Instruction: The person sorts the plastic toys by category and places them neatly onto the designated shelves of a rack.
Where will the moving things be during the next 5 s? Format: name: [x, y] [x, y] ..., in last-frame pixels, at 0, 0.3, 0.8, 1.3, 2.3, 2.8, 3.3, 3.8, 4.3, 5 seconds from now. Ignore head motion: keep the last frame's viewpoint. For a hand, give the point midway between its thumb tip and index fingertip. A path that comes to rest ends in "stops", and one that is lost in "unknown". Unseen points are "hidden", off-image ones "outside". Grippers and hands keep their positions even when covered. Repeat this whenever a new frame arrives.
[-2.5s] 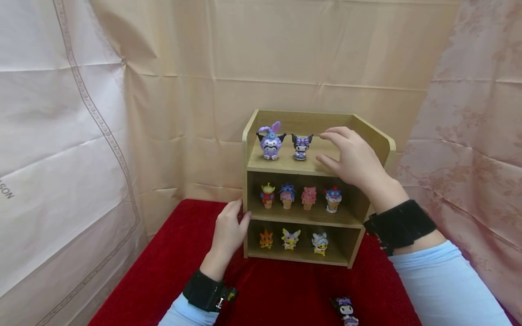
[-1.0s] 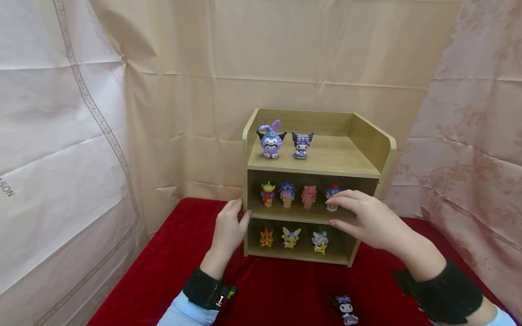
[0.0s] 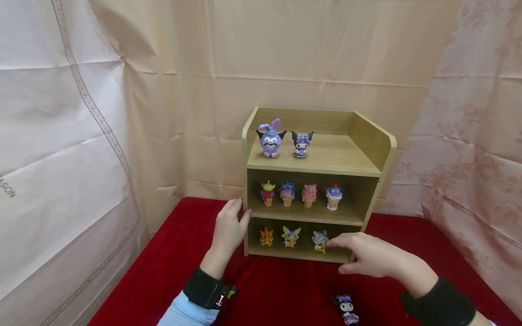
black-eared purple Kuromi figurine: [347, 309] [347, 309] [347, 309] [346, 308] [344, 309] [344, 310] [340, 295] [333, 276] [331, 266] [335, 243]
right hand: [333, 258] [332, 271] [335, 287] [338, 301] [342, 306] [342, 306] [338, 293] [330, 275] [329, 264] [334, 241]

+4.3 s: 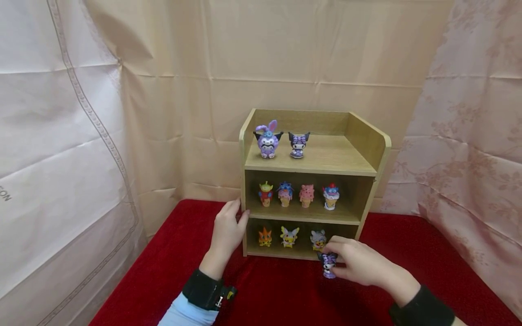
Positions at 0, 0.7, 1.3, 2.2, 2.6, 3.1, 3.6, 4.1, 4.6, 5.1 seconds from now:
black-eared purple Kuromi figurine: [329, 264] [332, 242] [338, 217] [346, 182] [346, 163] [341, 147] [337, 143] [334, 145] stops
right hand: [327, 263] [332, 240] [337, 216] [348, 181] [349, 163] [343, 147] [340, 143] [336, 144] stops

